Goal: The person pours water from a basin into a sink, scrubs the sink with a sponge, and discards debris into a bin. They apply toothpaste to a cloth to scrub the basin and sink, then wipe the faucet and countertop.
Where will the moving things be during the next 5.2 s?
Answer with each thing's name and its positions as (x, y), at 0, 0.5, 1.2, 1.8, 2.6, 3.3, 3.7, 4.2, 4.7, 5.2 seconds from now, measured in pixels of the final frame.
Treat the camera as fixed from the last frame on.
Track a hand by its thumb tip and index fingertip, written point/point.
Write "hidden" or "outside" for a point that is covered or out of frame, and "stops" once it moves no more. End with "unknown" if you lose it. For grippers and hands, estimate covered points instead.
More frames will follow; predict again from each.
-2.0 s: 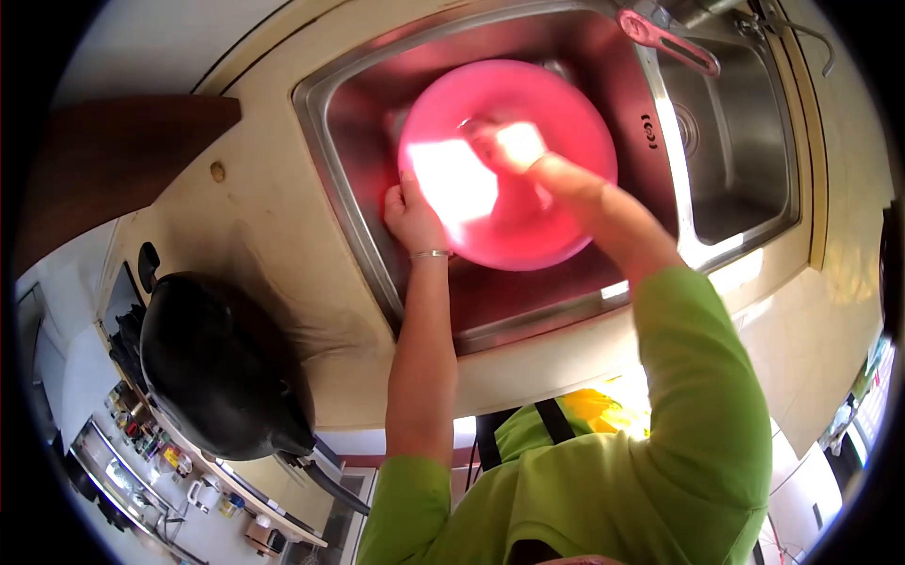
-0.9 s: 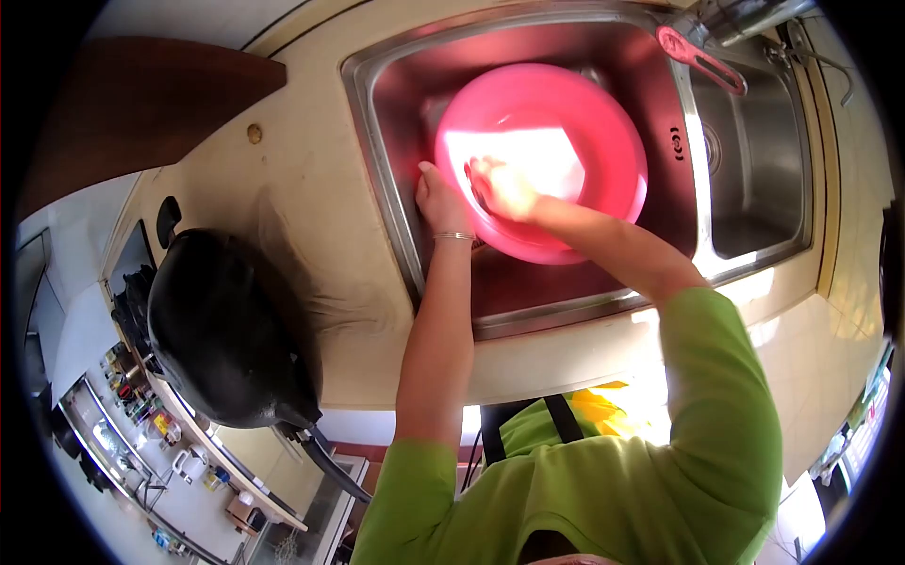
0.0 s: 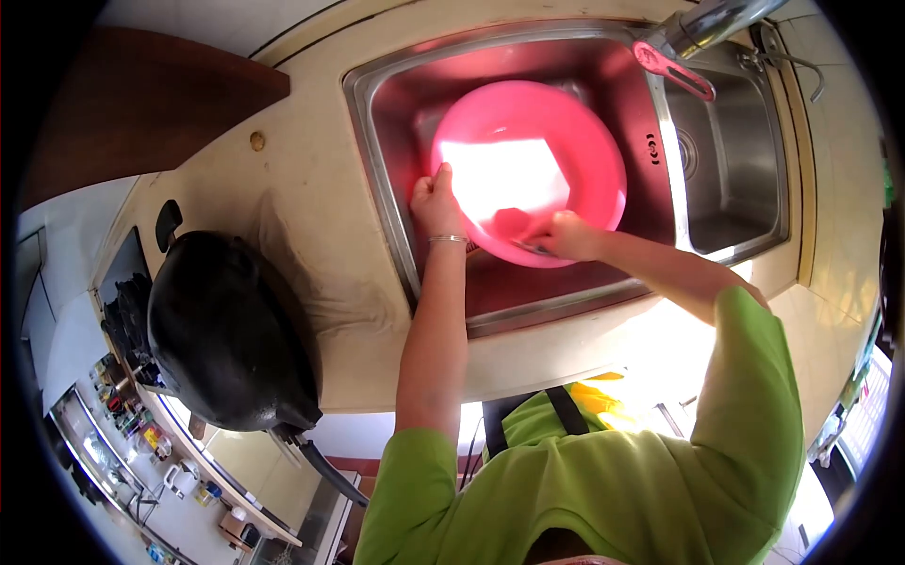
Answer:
pink plastic basin: (527, 172) (528, 168) (531, 168) (540, 174) (532, 166) (511, 175) (519, 189) (519, 190) (526, 189) (522, 173)
small gray scrubbing cloth: (539, 246) (469, 156) (474, 194) (528, 88) (497, 114) (572, 124) (507, 131) (532, 152) (555, 216) (453, 193)
left hand: (442, 162)/(444, 188) (450, 165)/(454, 184) (458, 182)/(458, 180) (471, 190)/(466, 187) (468, 156)/(455, 165) (439, 197)/(416, 175) (440, 199)/(418, 181) (436, 194)/(417, 179) stops
right hand: (536, 242)/(529, 241) (478, 169)/(477, 166) (481, 189)/(479, 186) (525, 97)/(519, 80) (517, 111)/(509, 96) (564, 132)/(571, 127) (497, 142)/(497, 140) (537, 169)/(532, 162) (557, 214)/(549, 209) (460, 199)/(458, 189)

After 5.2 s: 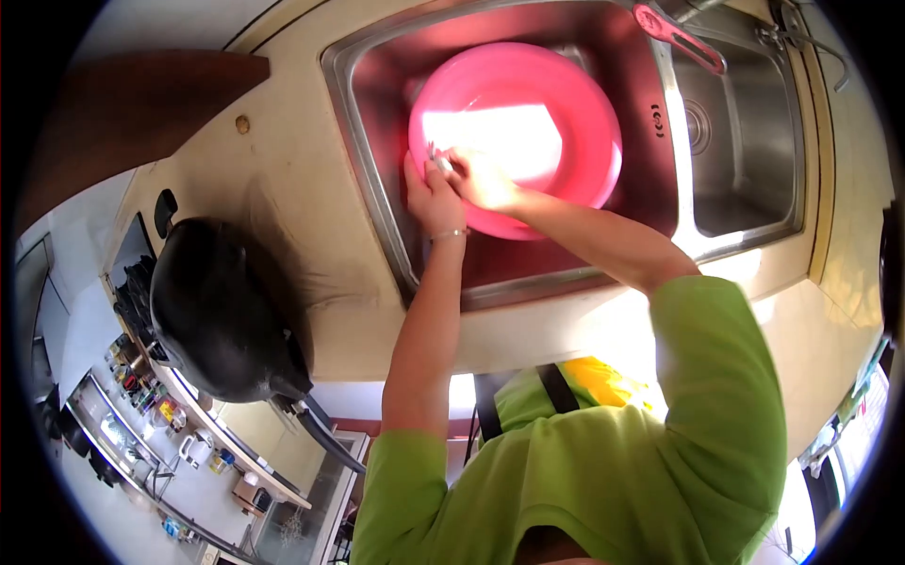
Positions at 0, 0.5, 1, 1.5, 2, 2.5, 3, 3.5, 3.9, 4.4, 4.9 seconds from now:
pink plastic basin: (515, 141) (525, 138) (475, 130) (421, 141) (418, 157) (409, 180) (411, 157) (377, 141) (227, 78) (179, 78) (134, 116)
small gray scrubbing cloth: (443, 162) (532, 206) (612, 42) (639, 134) (655, 193) (532, 246) (538, 225) (430, 249) (413, 97) (410, 206) (376, 57)
left hand: (430, 161)/(411, 150) (441, 134)/(425, 118) (442, 120)/(426, 97) (381, 144)/(363, 121) (368, 141)/(331, 115) (354, 105)/(331, 69) (357, 76)/(338, 38) (327, 115)/(287, 74) (111, 290)/(71, 311) unknown
right hand: (449, 169)/(448, 158) (537, 208)/(531, 204) (602, 67)/(603, 60) (638, 154)/(636, 145) (666, 205)/(659, 198) (538, 255)/(535, 251) (534, 233)/(535, 233) (442, 259)/(427, 243) (405, 125)/(393, 99) (424, 214)/(411, 194) (383, 60)/(387, 55)

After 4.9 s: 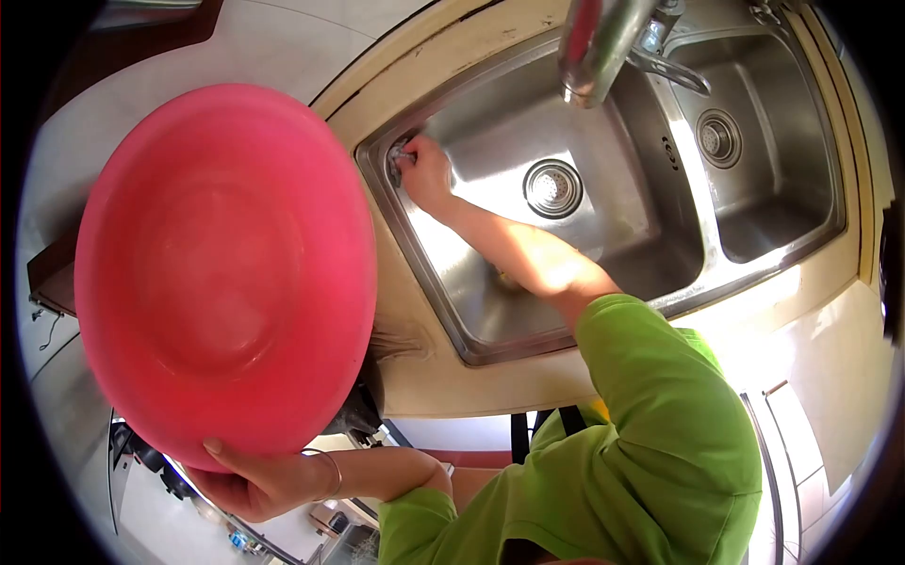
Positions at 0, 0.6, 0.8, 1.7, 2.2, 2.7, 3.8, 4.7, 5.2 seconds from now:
pink plastic basin: (226, 275) (264, 238) (256, 248) (279, 224) (286, 236) (255, 246) (263, 325) (265, 370) (262, 358)
small gray scrubbing cloth: (400, 157) (450, 125) (468, 114) (546, 97) (473, 123) (483, 119) (559, 45) (616, 100) (598, 70)
left hand: (200, 443)/(180, 447) (213, 404)/(193, 409) (213, 407)/(195, 410) (232, 383)/(209, 391) (245, 378)/(223, 388) (229, 390)/(209, 404) (259, 390)/(247, 393) (269, 385)/(250, 375) (270, 376)/(249, 374)
right hand: (406, 159)/(409, 153) (559, 66)/(573, 61) (472, 109)/(486, 103) (547, 96)/(553, 93) (473, 117)/(482, 114) (479, 117)/(487, 116) (587, 89)/(576, 78) (627, 154)/(622, 137) (606, 97)/(595, 75)

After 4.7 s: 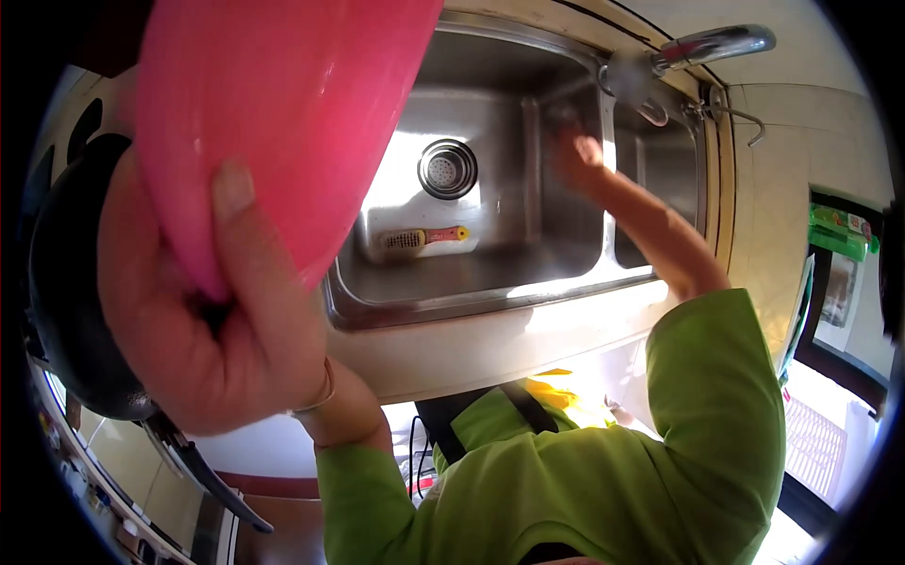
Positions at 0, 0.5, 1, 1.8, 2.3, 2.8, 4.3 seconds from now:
pink plastic basin: (276, 106) (273, 83) (253, 125) (323, 50) (313, 40) (293, 32) (293, 110)
small gray scrubbing cloth: (564, 120) (557, 94) (544, 226) (525, 154) (526, 100) (392, 109) (431, 95)
yellow and red scrub brush: (424, 236) (424, 236) (424, 236) (424, 236) (424, 236) (424, 236) (416, 112)
left hand: (265, 150)/(171, 132) (242, 151)/(156, 139) (279, 168)/(202, 139) (229, 156)/(170, 150) (213, 156)/(132, 175) (173, 206)/(91, 249) (270, 136)/(173, 153)
right hand: (554, 161)/(553, 148) (552, 115)/(551, 97) (545, 230)/(547, 220) (522, 152)/(525, 153) (517, 113)/(519, 107) (380, 113)/(377, 103) (427, 120)/(414, 103)

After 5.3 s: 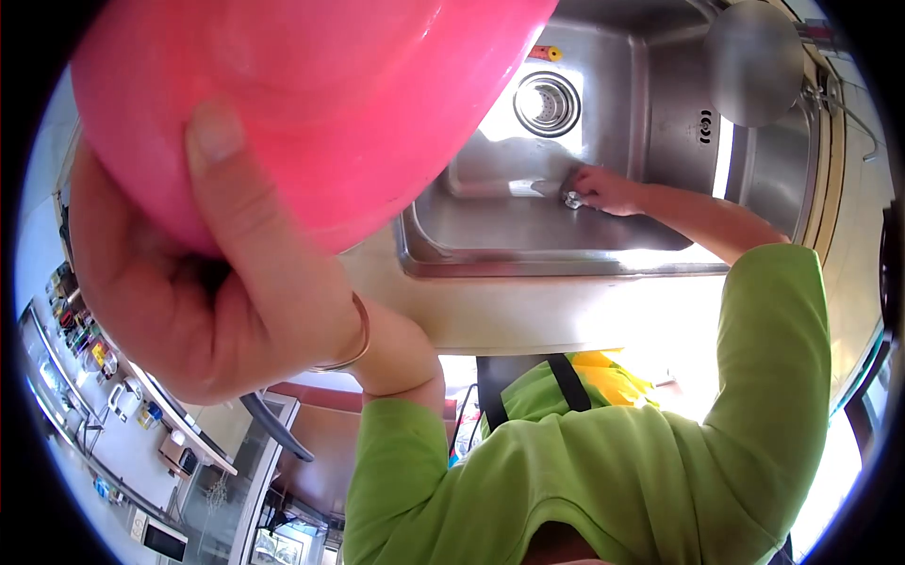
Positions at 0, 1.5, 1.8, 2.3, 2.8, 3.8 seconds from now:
pink plastic basin: (304, 78) hidden (390, 40) (361, 98) (371, 121) hidden
small gray scrubbing cloth: (573, 192) (459, 178) (621, 200) (635, 79) (663, 205) (439, 246)
right hand: (582, 203)/(575, 199) (474, 191)/(467, 190) (615, 207)/(606, 208) (627, 95)/(628, 92) (672, 216)/(667, 215) (451, 269)/(444, 259)

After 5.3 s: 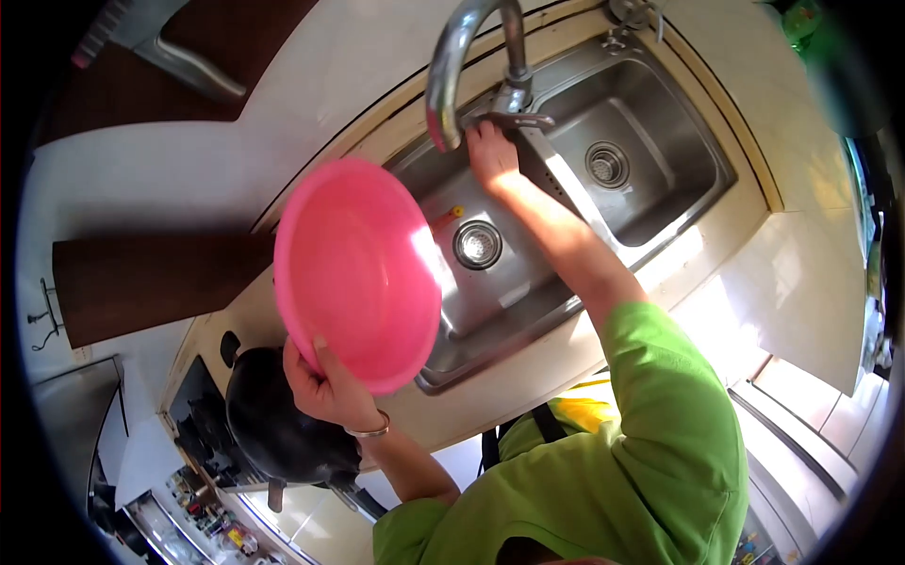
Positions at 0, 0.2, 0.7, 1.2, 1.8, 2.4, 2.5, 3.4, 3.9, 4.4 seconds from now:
pink plastic basin: (356, 275) (399, 266) (477, 245) (468, 239) (471, 239) (467, 244) (467, 246) (465, 252) (466, 249) (457, 254)
small gray scrubbing cloth: (481, 124) (518, 182) (546, 80) (588, 48) (641, 50) (690, 114) (717, 145) (617, 257) (736, 141) (667, 49)
left hand: (316, 338)/(295, 332) (346, 314)/(329, 308) (420, 274)/(412, 269) (412, 275)/(406, 270) (413, 277)/(409, 269) (411, 282)/(404, 276) (409, 285)/(402, 279) (407, 286)/(392, 284) (412, 290)/(395, 286) (411, 292)/(393, 291)
right hand: (476, 146)/(475, 134) (521, 168)/(517, 154) (556, 86)/(551, 72) (589, 68)/(581, 51) (637, 63)/(632, 48) (686, 125)/(680, 107) (700, 146)/(692, 130) (622, 261)/(620, 258) (732, 142)/(732, 130) (669, 63)/(668, 49)

